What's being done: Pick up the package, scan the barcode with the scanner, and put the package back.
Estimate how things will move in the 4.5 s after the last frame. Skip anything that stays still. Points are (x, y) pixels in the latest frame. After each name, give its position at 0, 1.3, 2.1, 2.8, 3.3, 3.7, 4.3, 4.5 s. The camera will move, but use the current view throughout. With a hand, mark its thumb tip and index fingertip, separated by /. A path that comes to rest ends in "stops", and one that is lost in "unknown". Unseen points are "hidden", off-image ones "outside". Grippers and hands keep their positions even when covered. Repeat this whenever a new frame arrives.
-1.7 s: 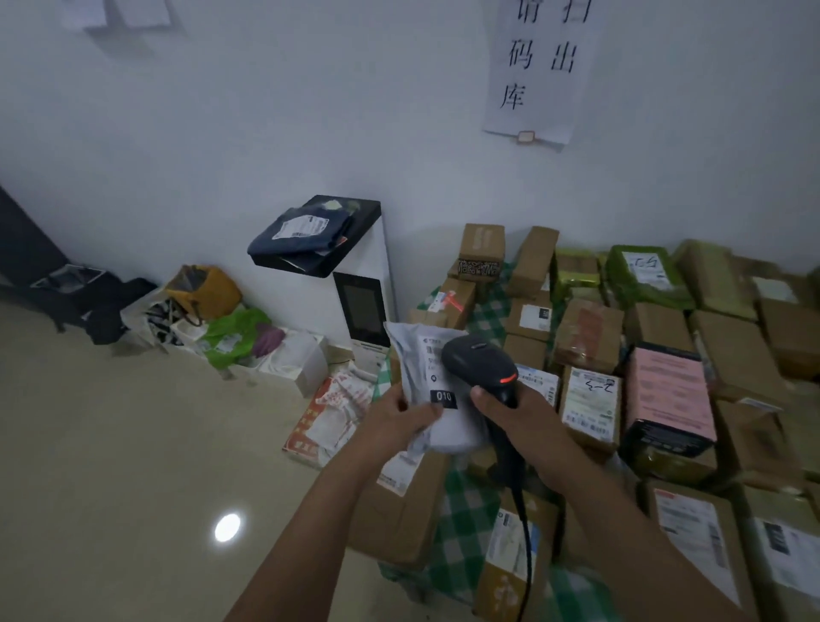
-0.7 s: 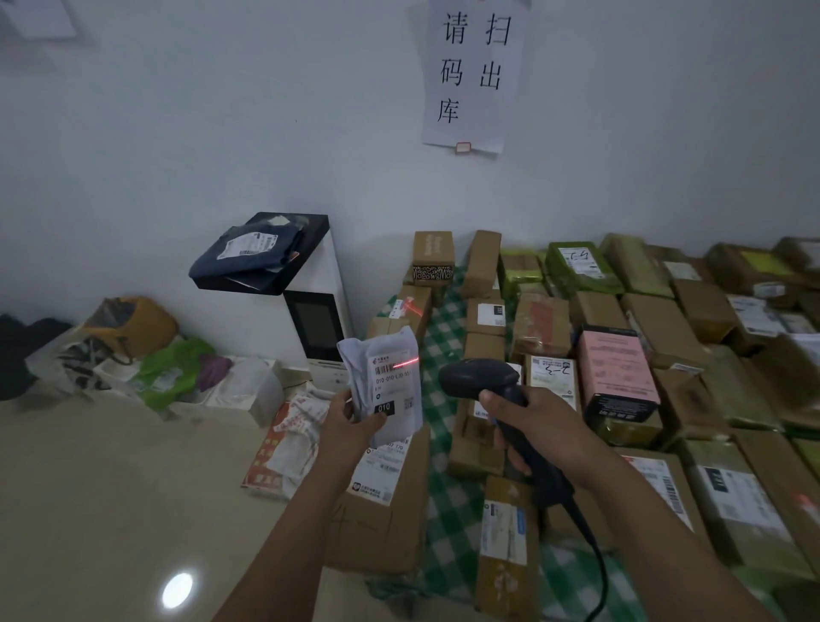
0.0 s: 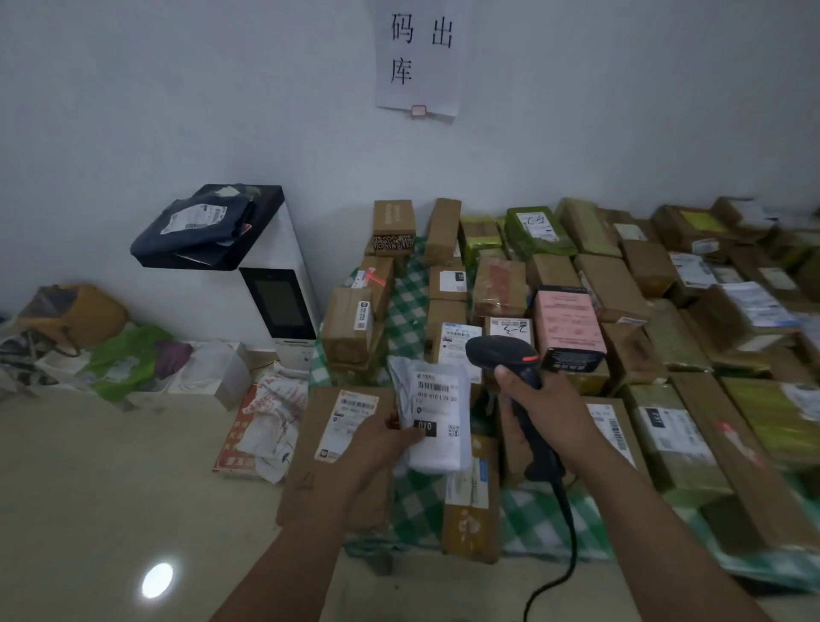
black barcode scanner: (510, 368) (402, 432) (348, 394) (347, 362) (383, 373) (444, 387) (536, 397) (557, 403)
white plastic mailer: (432, 413) (440, 467) (440, 467) (440, 467) (440, 467) (440, 467) (483, 448) (483, 443)
flat cardboard box marked 4-1: (336, 455) (341, 452) (256, 432) (247, 415) (300, 463) (358, 450) (372, 451) (372, 451)
left hand: (423, 428)/(415, 416) (337, 479)/(292, 467) (263, 491)/(233, 481) (263, 473)/(228, 457) (288, 499)/(280, 503) (329, 476)/(323, 476) (486, 453)/(443, 432) (507, 471)/(451, 421)
right hand: (495, 369)/(507, 405) (382, 435)/(394, 460) (332, 401)/(349, 427) (330, 363)/(350, 396) (364, 375)/(383, 405) (427, 394)/(440, 427) (523, 406)/(541, 440) (542, 411)/(559, 442)

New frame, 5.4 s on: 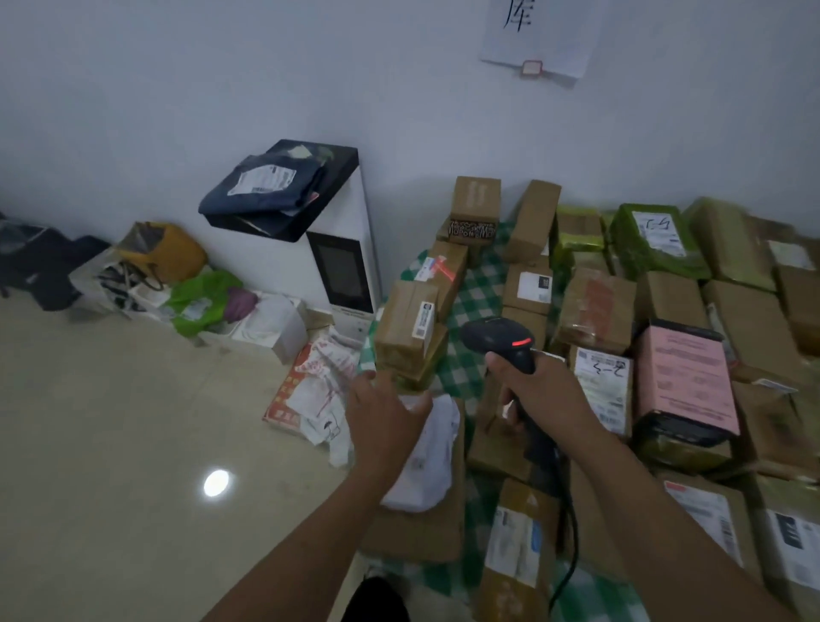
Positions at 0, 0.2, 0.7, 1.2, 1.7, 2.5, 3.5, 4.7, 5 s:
black barcode scanner: (506, 349) (496, 304) (503, 289) (539, 264) (544, 290) (534, 299) (633, 286) (530, 307) (564, 281)
small cardboard box with side label: (407, 324) (410, 311) (443, 305) (473, 289) (432, 280) (422, 285) (544, 283) (534, 305) (534, 305)
small yellow-taped box labeled 010: (423, 365) (423, 365) (423, 365) (423, 365) (423, 365) (423, 365) (423, 365) (428, 326) (486, 284)
left hand: (429, 389)/(389, 379) (427, 335)/(387, 310) (433, 305)/(416, 285) (470, 303)/(435, 257) (433, 293)/(404, 286) (414, 309)/(392, 293) (531, 338)/(523, 278) (441, 348)/(409, 303) (470, 295)/(465, 260)
right hand: (488, 353)/(502, 392) (480, 313)/(490, 346) (489, 300)/(492, 310) (526, 265)/(522, 274) (531, 301)/(532, 314) (523, 307)/(534, 344) (618, 294)/(619, 314) (518, 316)/(521, 326) (555, 292)/(546, 294)

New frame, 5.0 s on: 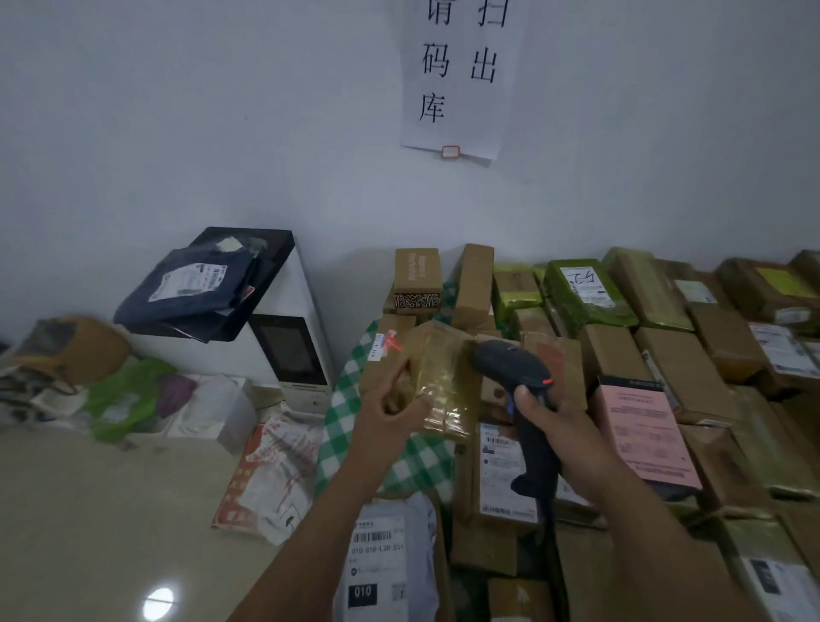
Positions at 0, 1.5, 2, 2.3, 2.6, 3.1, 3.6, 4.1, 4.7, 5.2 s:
black barcode scanner: (519, 375) (540, 390) (517, 373) (517, 368) (491, 369) (512, 386) (587, 375) (582, 383) (476, 380) (470, 352)
small cardboard box with side label: (492, 391) (492, 391) (492, 391) (492, 391) (492, 391) (492, 391) (502, 366) (473, 366) (382, 414) (379, 430)
small yellow-taped box labeled 010: (442, 378) (386, 377) (441, 369) (442, 371) (420, 396) (383, 427) (385, 438) (385, 438) hidden hidden
left hand: (429, 396)/(418, 360) (404, 412)/(350, 369) (463, 406)/(408, 352) (437, 389)/(422, 361) (410, 416)/(393, 384) (407, 456)/(368, 419) (508, 390)/(476, 352) (484, 400)/(445, 360) (399, 437)/(352, 402) (410, 355)/(384, 345)
right hand: (513, 389)/(504, 388) (537, 395)/(530, 425) (512, 381)/(499, 381) (518, 377)/(497, 374) (482, 375)/(472, 389) (501, 394)/(506, 422) (572, 380)/(577, 416) (568, 391)/(574, 421) (462, 391)/(473, 405) (457, 363)/(473, 372)

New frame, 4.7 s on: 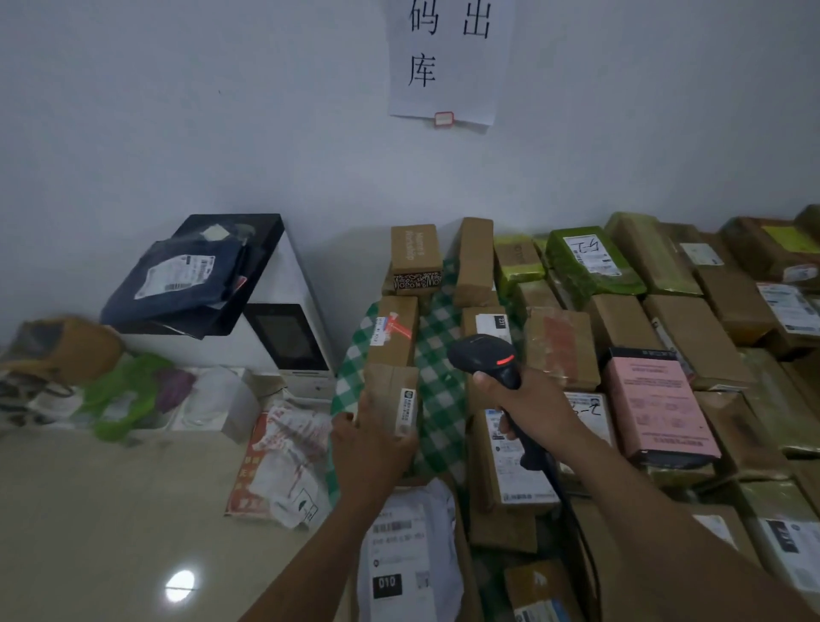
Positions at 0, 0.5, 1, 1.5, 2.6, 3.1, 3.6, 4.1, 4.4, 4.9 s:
black barcode scanner: (489, 363) (478, 332) (485, 315) (498, 283) (572, 284) (539, 318) (543, 317) (535, 307) (532, 297) (508, 307)
small cardboard box with side label: (391, 401) (392, 422) stops
long cardboard box with red tape: (393, 331) (391, 323) (389, 321) (416, 268) (486, 261) (402, 255) (401, 256) (408, 269) (408, 284) (418, 305)
left hand: (410, 424)/(360, 391) (415, 337)/(386, 329) (405, 335)/(372, 313) (425, 286)/(385, 259) (475, 320)/(457, 267) (415, 308)/(375, 276) (421, 308)/(375, 280) (415, 307)/(381, 292) (408, 312)/(371, 290) (421, 334)/(393, 319)
right hand: (475, 375)/(488, 389) (466, 344)/(482, 353) (475, 328)/(489, 341) (482, 286)/(483, 307) (557, 294)/(550, 297) (528, 320)/(526, 349) (535, 315)/(536, 360) (526, 306)/(524, 338) (521, 300)/(521, 323) (499, 312)/(504, 337)

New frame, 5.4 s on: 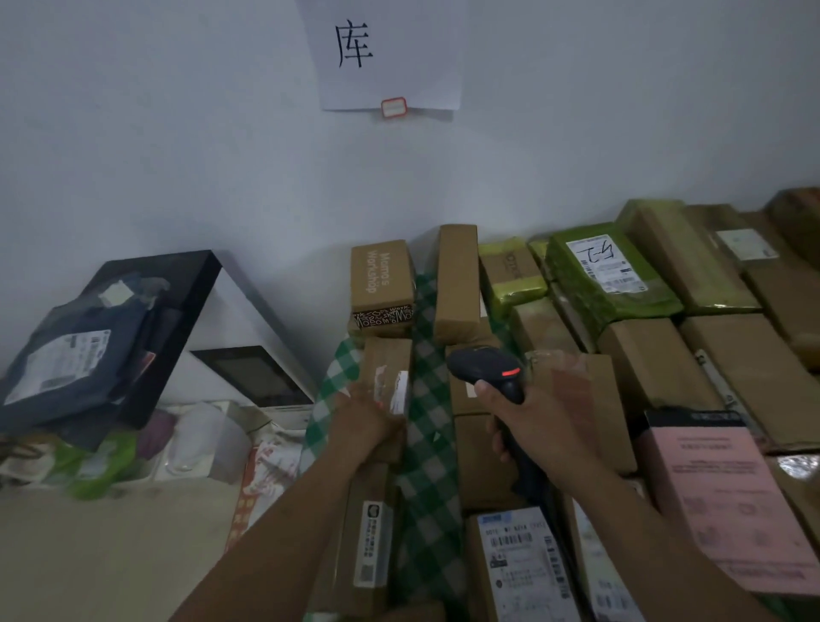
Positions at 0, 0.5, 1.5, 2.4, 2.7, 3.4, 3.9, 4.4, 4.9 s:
black barcode scanner: (491, 372) (520, 324) (785, 392) (662, 491) (649, 503) (661, 420) (557, 324) (477, 316) (473, 318)
box with patterned tape marked 3-2: (382, 283) (384, 274) (560, 352) (362, 396) (345, 400) (441, 411) (497, 389) (491, 400) (491, 400)
brown box wrapped in yellowish tape: (378, 331) (378, 331) (378, 331) (378, 331) (378, 331) (378, 331) (378, 331) (385, 295) (380, 285)
left hand: (402, 407)/(356, 380) (421, 295)/(364, 275) (506, 404)/(513, 374) (381, 464)/(346, 427) (360, 480)/(325, 426) (441, 450)/(412, 414) (478, 394)/(464, 379) (391, 324)/(378, 317) (408, 306)/(368, 295)
right hand: (476, 383)/(486, 416) (506, 328)/(507, 354) (749, 426)/(677, 404) (632, 516)/(615, 540) (623, 529)/(617, 565) (624, 443)/(628, 486) (535, 345)/(540, 361) (460, 332)/(469, 348) (458, 328)/(465, 343)

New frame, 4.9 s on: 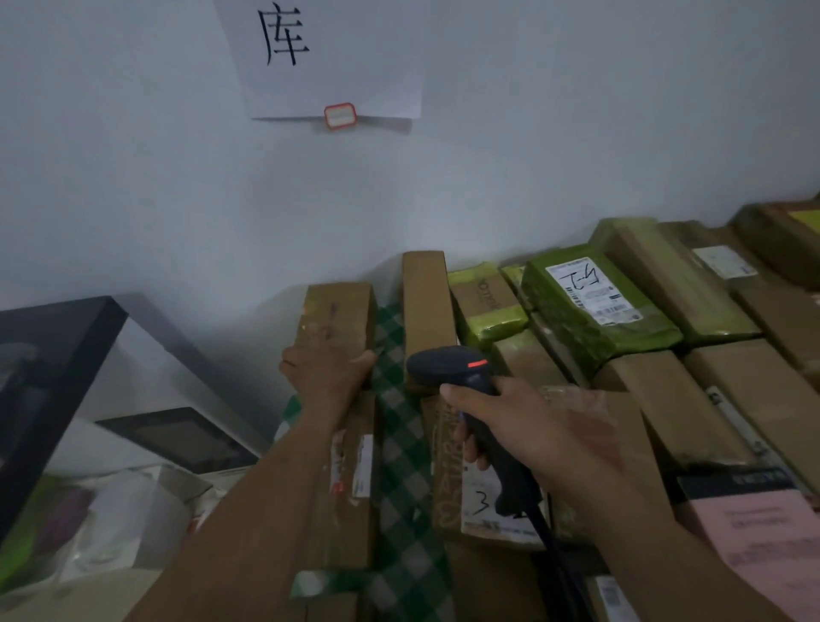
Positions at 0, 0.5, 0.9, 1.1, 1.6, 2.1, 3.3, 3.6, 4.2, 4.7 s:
black barcode scanner: (457, 373) (598, 371) outside outside outside outside (504, 339) (512, 344) (529, 353) (581, 371)
brown box wrapped in yellowish tape: (334, 327) (427, 322) (529, 469) outside (253, 450) (261, 433) (345, 302) (356, 313) (350, 332) (357, 344)
left hand: (370, 351)/(321, 339) (421, 381)/(380, 350) (392, 535)/(423, 457) outside/(447, 536) (269, 525)/(224, 452) (260, 497)/(210, 437) (369, 336)/(315, 317) (371, 342)/(335, 325) (387, 357)/(342, 328) (447, 377)/(419, 362)
right hand: (440, 389)/(449, 407) (586, 395)/(535, 406) outside/(644, 478) unknown

